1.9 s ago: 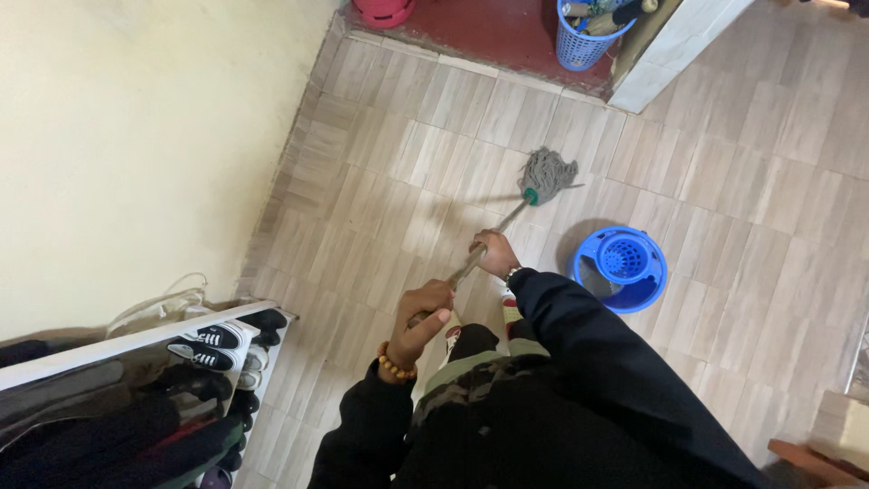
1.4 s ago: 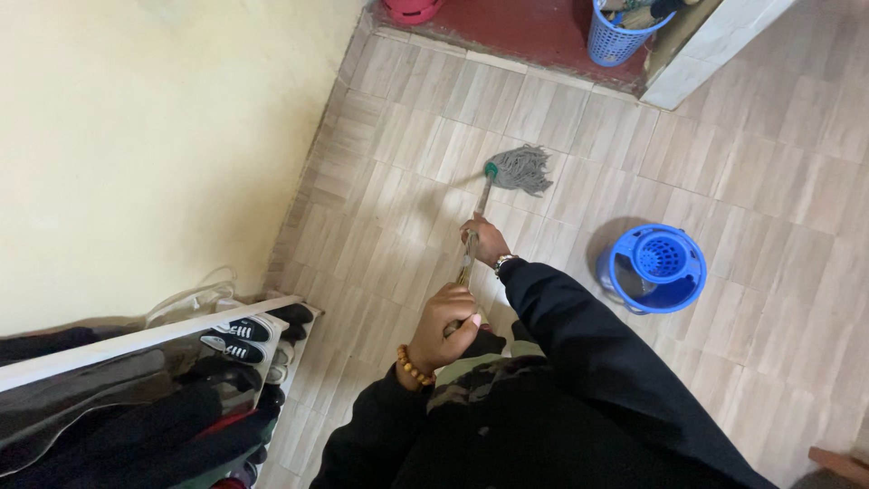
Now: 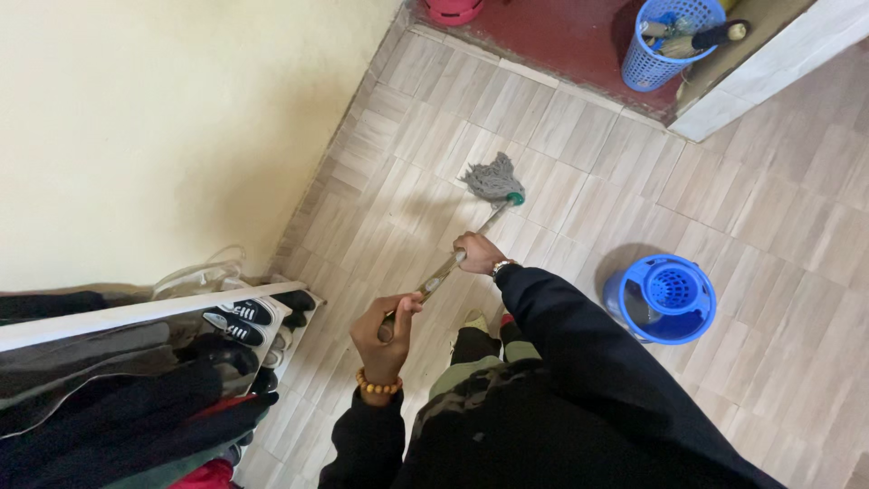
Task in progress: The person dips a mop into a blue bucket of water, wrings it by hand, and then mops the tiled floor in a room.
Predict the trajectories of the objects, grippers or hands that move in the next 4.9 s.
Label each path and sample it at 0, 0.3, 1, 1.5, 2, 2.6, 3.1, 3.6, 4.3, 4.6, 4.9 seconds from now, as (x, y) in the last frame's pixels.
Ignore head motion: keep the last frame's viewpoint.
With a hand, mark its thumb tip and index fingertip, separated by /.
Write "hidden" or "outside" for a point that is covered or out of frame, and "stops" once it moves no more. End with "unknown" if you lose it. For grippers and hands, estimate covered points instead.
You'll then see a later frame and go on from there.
string mop with wooden handle: (481, 231) (503, 227) (570, 234) (540, 214) (494, 179) (421, 156) (385, 161) (406, 178) (463, 182) (499, 175) (539, 170)
left hand: (408, 297)/(411, 296) (425, 290)/(427, 291) (467, 254)/(472, 257) (468, 229)/(455, 246) (450, 221)/(432, 231) (396, 205)/(385, 214) (361, 217)/(367, 199) (320, 201)/(292, 191) (351, 204)/(357, 208) (388, 194)/(391, 201) (427, 180)/(425, 192)
right hand: (462, 258)/(460, 255) (480, 255)/(480, 249) (521, 241)/(533, 248) (499, 220)/(505, 224) (472, 193)/(479, 183) (421, 183)/(416, 172) (384, 197)/(388, 193) (392, 216)/(394, 209) (433, 221)/(441, 213) (464, 211)/(471, 205) (496, 201)/(501, 197)

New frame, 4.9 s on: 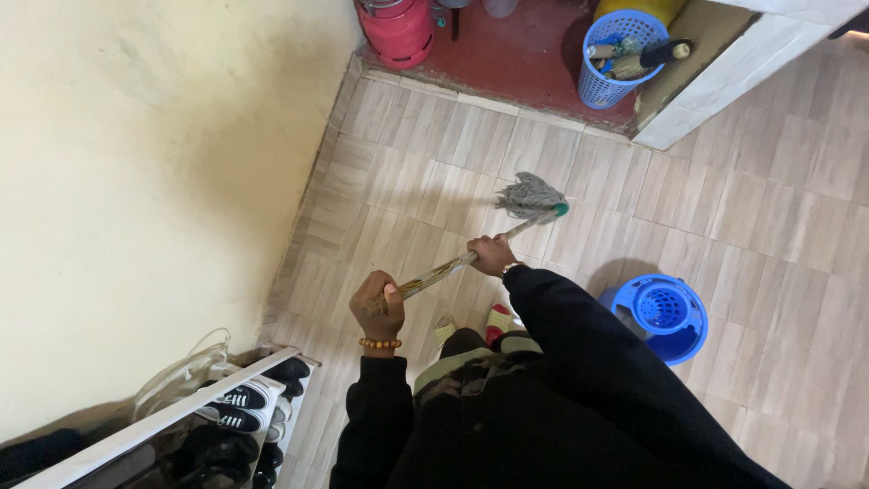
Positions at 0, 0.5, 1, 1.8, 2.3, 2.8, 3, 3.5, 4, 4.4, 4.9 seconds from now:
string mop with wooden handle: (505, 238) (525, 252) (484, 236) (423, 191) (382, 186) (370, 203) (386, 209) (413, 224) (450, 220) (477, 221) (493, 221)
left hand: (392, 280)/(392, 288) (402, 245)/(407, 248) (389, 225)/(387, 242) (374, 248)/(364, 242) (381, 266)/(374, 256) (370, 257)/(351, 254) (351, 247)/(325, 242) (363, 245)/(337, 249) (400, 241)/(378, 243) (419, 230)/(402, 222) (384, 193)/(368, 180)
right hand: (468, 261)/(472, 256) (476, 257)/(486, 255) (440, 229)/(454, 241) (414, 204)/(422, 206) (390, 209)/(397, 208) (375, 232)/(389, 236) (383, 236)/(394, 237) (415, 234)/(424, 236) (451, 222)/(459, 224) (478, 221)/(485, 226) (456, 221)/(460, 221)

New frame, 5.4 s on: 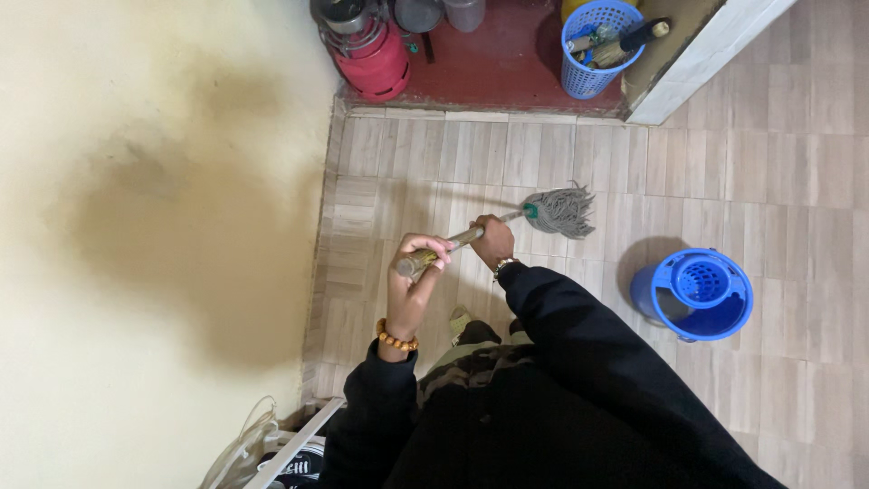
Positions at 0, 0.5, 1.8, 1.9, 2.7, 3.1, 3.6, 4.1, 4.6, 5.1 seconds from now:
string mop with wooden handle: (478, 232) (460, 226) (439, 235) (444, 235) (491, 235) (512, 227) (504, 228) (474, 231) (448, 219) (421, 215)
left hand: (441, 258)/(440, 249) (435, 281)/(439, 271) (417, 306)/(406, 316) (410, 303)/(404, 313) (446, 266)/(454, 272) (468, 244)/(470, 257) (461, 230)/(460, 234) (434, 242)/(429, 254) (430, 264)/(418, 269) (434, 275)/(411, 281)
right hand: (471, 224)/(476, 229) (457, 228)/(456, 224) (431, 263)/(429, 257) (435, 261)/(434, 255) (490, 236)/(489, 232) (511, 226)/(512, 224) (500, 229)/(508, 227) (476, 231)/(479, 228) (447, 222)/(449, 217) (420, 225)/(423, 222)

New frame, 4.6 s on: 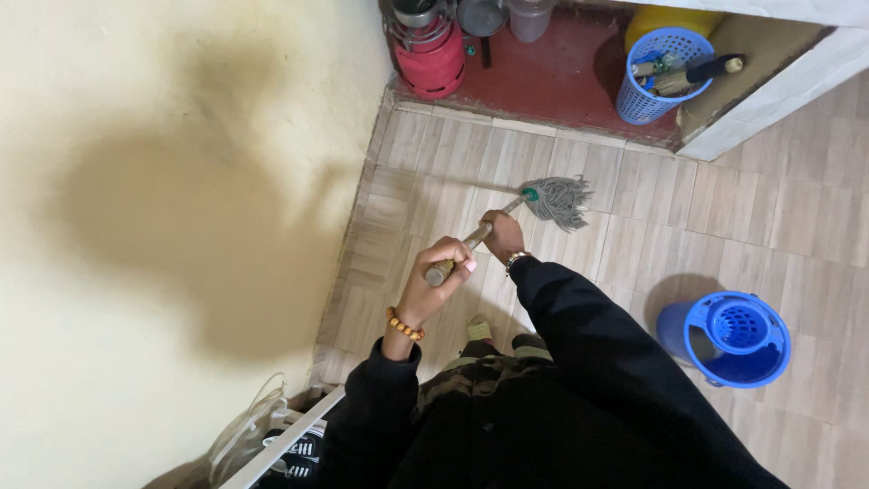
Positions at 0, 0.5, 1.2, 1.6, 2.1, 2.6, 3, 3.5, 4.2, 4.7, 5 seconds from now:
string mop with wooden handle: (487, 225) (461, 217) (434, 216) (449, 224) (475, 241) (504, 248) (526, 248) (546, 237) (518, 229) (482, 214) (470, 205)
left hand: (472, 267)/(460, 271) (476, 279)/(453, 281) (474, 282)/(454, 273) (478, 272)/(462, 268) (454, 277)/(450, 276) (481, 281)/(477, 280) (501, 276)/(498, 278) (519, 253)/(514, 253) (475, 210)/(464, 192) (445, 207)/(449, 204) (438, 219)/(440, 217)
right hand: (481, 228)/(483, 223) (452, 227)/(456, 224) (429, 238)/(432, 230) (437, 243)/(443, 239) (469, 249)/(469, 245) (494, 251)/(495, 249) (515, 251)/(515, 248) (533, 240)/(534, 237) (507, 233)/(516, 233) (478, 216)/(483, 217) (466, 206)/(470, 205)

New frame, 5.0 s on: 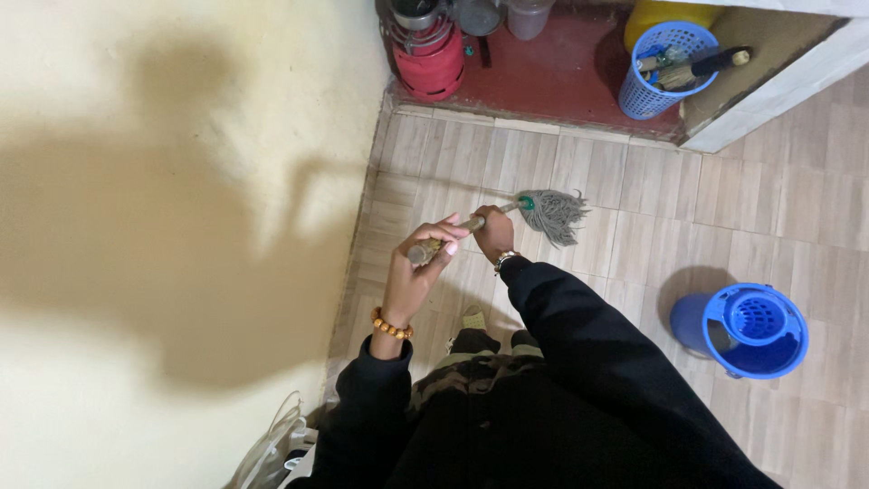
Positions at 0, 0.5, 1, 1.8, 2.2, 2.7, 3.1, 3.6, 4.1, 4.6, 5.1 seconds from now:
string mop with wooden handle: (479, 221) (442, 210) (415, 195) (402, 205) (424, 227) (452, 241) (490, 232) (530, 231) (533, 238) (509, 234) (478, 219)
left hand: (455, 245)/(456, 242) (430, 249)/(429, 241) (427, 247)/(424, 239) (421, 262)/(412, 237) (383, 288)/(386, 264) (402, 282)/(392, 268) (442, 266)/(451, 263) (481, 254)/(491, 253) (488, 237)/(488, 236) (484, 241)/(469, 254) (481, 263)/(459, 274)
right hand: (471, 219)/(475, 217) (441, 215)/(439, 210) (408, 206)/(413, 191) (408, 233)/(402, 218) (419, 251)/(415, 244) (450, 243)/(448, 238) (485, 236)/(483, 230) (523, 231)/(523, 229) (522, 237)/(529, 235) (490, 225)/(504, 232) (461, 213)/(469, 216)

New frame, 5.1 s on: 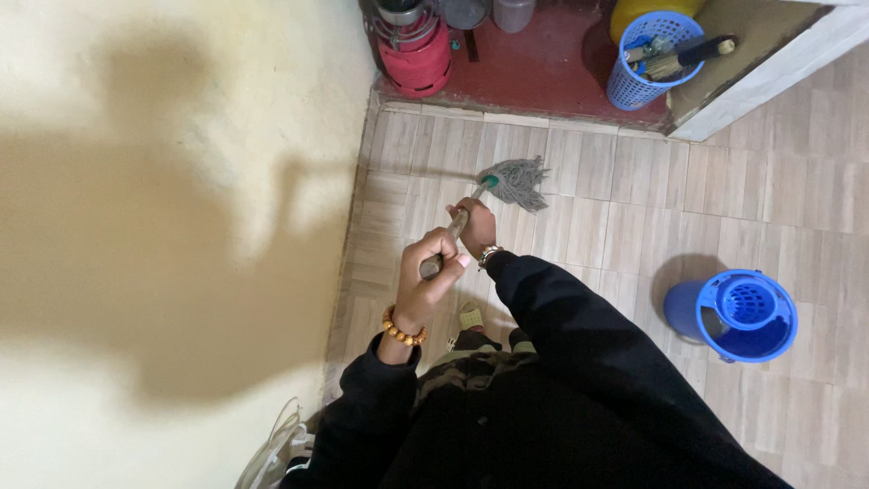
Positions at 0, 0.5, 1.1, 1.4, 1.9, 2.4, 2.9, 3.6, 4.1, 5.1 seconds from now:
string mop with wooden handle: (464, 213) (425, 208) (430, 201) (453, 205) (503, 220) (532, 230) (570, 228) (621, 231) (634, 237) (623, 257)
left hand: (465, 258)/(443, 270) (455, 254)/(434, 265) (497, 255)/(480, 248) (522, 263)/(514, 228) (498, 239)/(483, 203) (542, 226)/(521, 208) (586, 226)/(555, 199) (638, 245)/(623, 210) (650, 262)/(643, 244) (620, 274)/(615, 261)
right hand: (449, 208)/(458, 211) (416, 215)/(420, 213) (443, 232)/(431, 208) (452, 232)/(449, 222) (532, 224)/(535, 246) (567, 245)/(574, 259) (607, 260)/(630, 274) (659, 276)/(676, 291) (681, 291)/(689, 305) (794, 353)/(785, 363)

